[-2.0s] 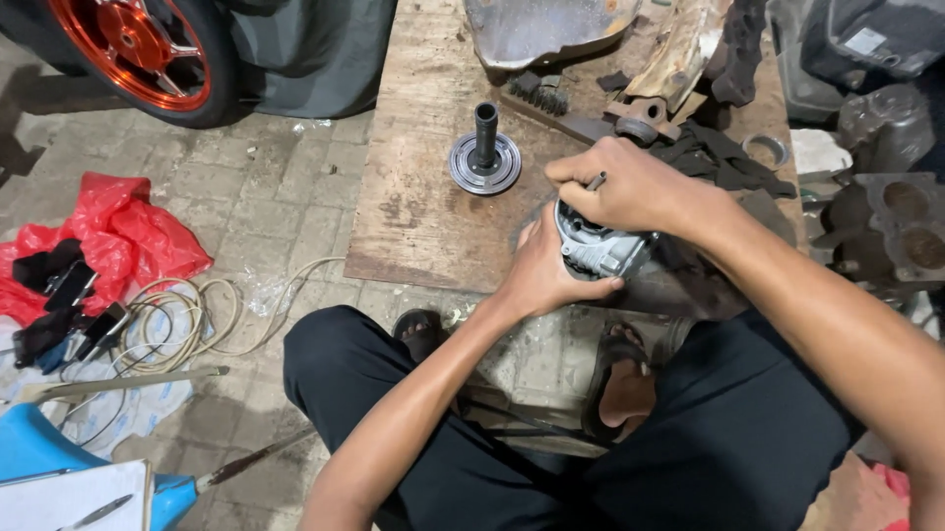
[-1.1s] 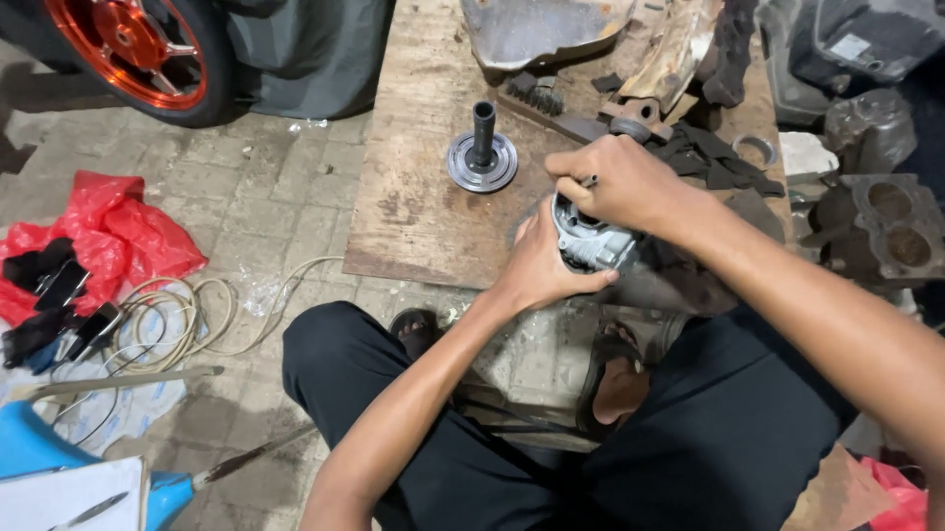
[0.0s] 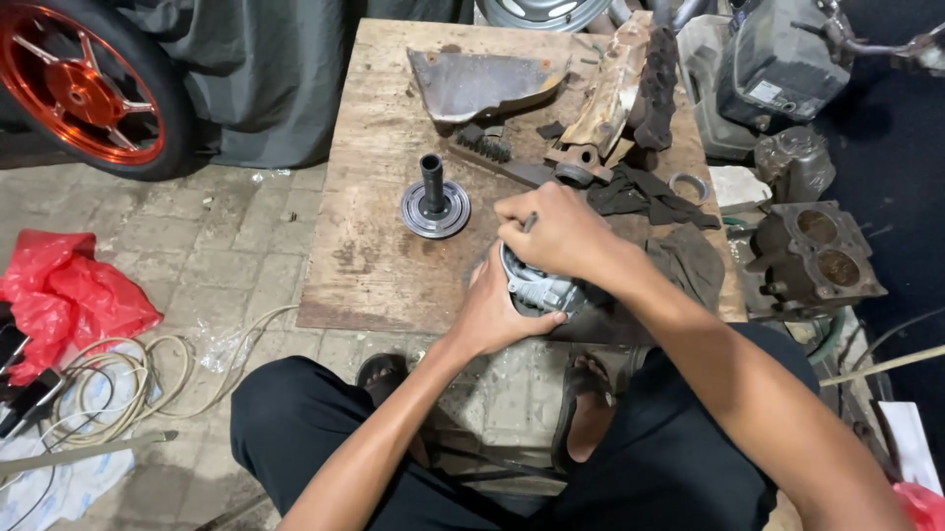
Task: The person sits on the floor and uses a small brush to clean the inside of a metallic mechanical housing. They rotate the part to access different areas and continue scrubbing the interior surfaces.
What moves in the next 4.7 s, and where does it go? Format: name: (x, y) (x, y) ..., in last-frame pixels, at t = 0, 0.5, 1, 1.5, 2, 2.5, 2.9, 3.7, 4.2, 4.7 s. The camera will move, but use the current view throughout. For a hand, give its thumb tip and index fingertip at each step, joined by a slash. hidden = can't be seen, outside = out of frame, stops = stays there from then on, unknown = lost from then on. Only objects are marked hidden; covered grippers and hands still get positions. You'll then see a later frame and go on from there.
silver metal engine housing: (540, 282) (542, 280) (550, 268) (549, 268) (545, 261) (535, 268) (520, 272) (535, 259) (529, 266) (524, 250)
small thin grey-handled brush: (529, 224) (531, 221) (599, 191) (574, 189) (555, 185) (543, 208) (518, 215) (599, 267) (599, 212) (593, 211)
left hand: (568, 321)/(515, 233) (564, 324)/(511, 238) (565, 330)/(518, 235) (560, 336)/(510, 235) (580, 325)/(507, 240) (512, 285)/(491, 249) (471, 232)/(469, 223) (499, 222)/(494, 211) (516, 281)/(474, 263) (456, 228)/(460, 263)
right hand: (520, 226)/(531, 244) (515, 211)/(535, 238) (571, 164)/(547, 181) (572, 195)/(550, 185) (553, 177)/(526, 179) (546, 190)/(516, 206) (504, 201)/(497, 224) (590, 259)/(590, 258) (603, 196)/(589, 202) (599, 187)/(577, 201)

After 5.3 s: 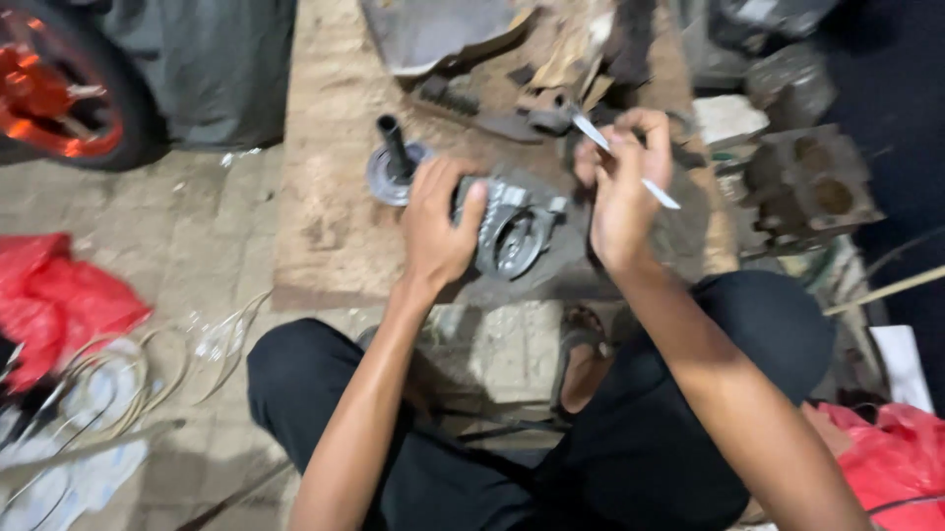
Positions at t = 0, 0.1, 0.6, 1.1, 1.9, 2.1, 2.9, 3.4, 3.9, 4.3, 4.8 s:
small thin grey-handled brush: (620, 156) (658, 192) (569, 259) (569, 263) (554, 275) (565, 259) (563, 278) (580, 251) (570, 262) (557, 276) (559, 274)
left hand: (481, 187)/(483, 176) (478, 187)/(479, 177) (486, 193)/(486, 179) (485, 195)/(488, 181) (480, 196)/(484, 181) (481, 198)/(484, 183) (482, 204)/(483, 187) (481, 200)/(479, 182) (481, 201)/(480, 186) stops
right hand: (618, 131)/(622, 118) (656, 151)/(654, 155) (565, 236)/(561, 258) (555, 235)/(560, 261) (536, 249)/(533, 268) (546, 241)/(541, 256) (547, 254)/(550, 276) (573, 232)/(551, 235) (552, 250)/(539, 266) (545, 253)/(548, 276) (536, 255)/(543, 283)

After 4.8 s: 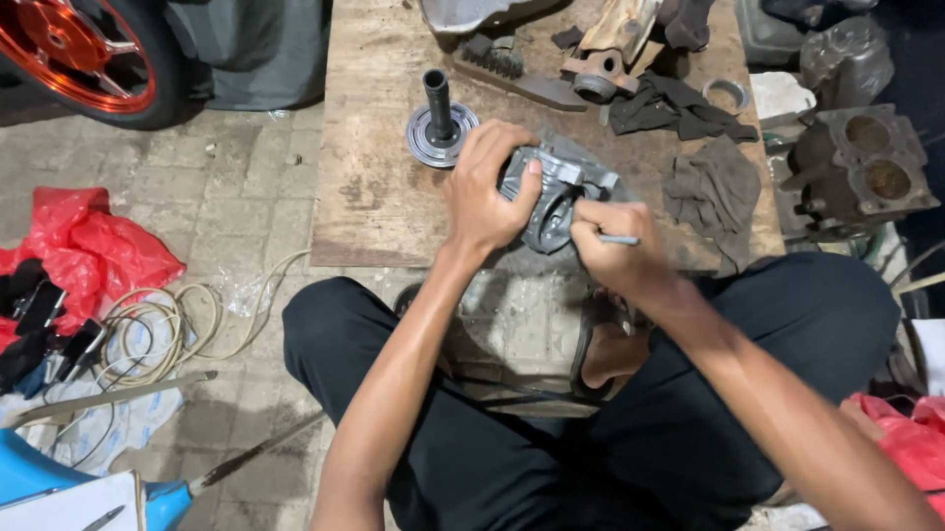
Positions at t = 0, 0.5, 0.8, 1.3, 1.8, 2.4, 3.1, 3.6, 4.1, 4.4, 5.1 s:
silver metal engine housing: (558, 195) (559, 196) (556, 192) (554, 190) (560, 195) (557, 193) (554, 193) (554, 186) (557, 192) (553, 189) (544, 173)
small thin grey-handled brush: (607, 237) (613, 233) (612, 238) (620, 232) (618, 231) (615, 238) (605, 245) (609, 235) (595, 257) (607, 251) (716, 206)
left hand: (536, 164)/(536, 147) (539, 168)/(537, 149) (533, 161)/(532, 144) (532, 160)/(529, 143) (545, 166)/(539, 147) (536, 164)/(534, 147) (534, 160)/(533, 143) (534, 155)/(531, 137) (538, 156)/(536, 141) (532, 157)/(531, 138) (524, 157)/(524, 132)
right hand: (584, 217)/(590, 246) (595, 217)/(603, 242) (594, 216)/(598, 241) (603, 215)/(608, 240) (594, 223)/(587, 234) (592, 215)/(611, 244) (577, 223)/(580, 235) (594, 211)/(603, 240) (586, 230)/(585, 260) (581, 236)/(587, 254) (684, 200)/(695, 184)

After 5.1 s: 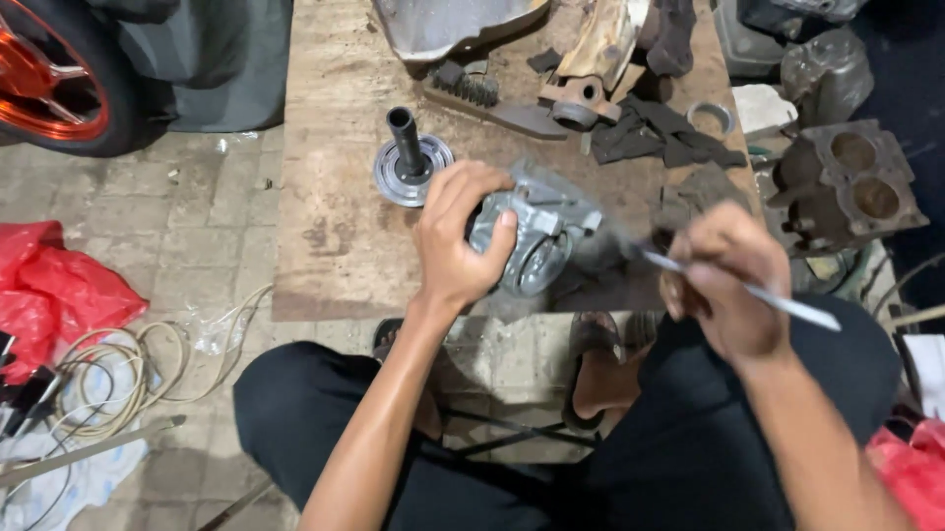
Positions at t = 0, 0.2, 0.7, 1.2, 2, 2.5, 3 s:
silver metal engine housing: (532, 236) (534, 223) (544, 223) (543, 249) (542, 257) (537, 256) (534, 250)
small thin grey-handled brush: (731, 285) (731, 310) (658, 317) (610, 303) (620, 296) (615, 308) (634, 314)
right hand: (693, 273)/(706, 256) (702, 296)/(679, 297) (632, 298)/(616, 310) (589, 266)/(592, 300) (596, 270)/(598, 293) (594, 276)/(589, 302) (626, 293)/(606, 273)

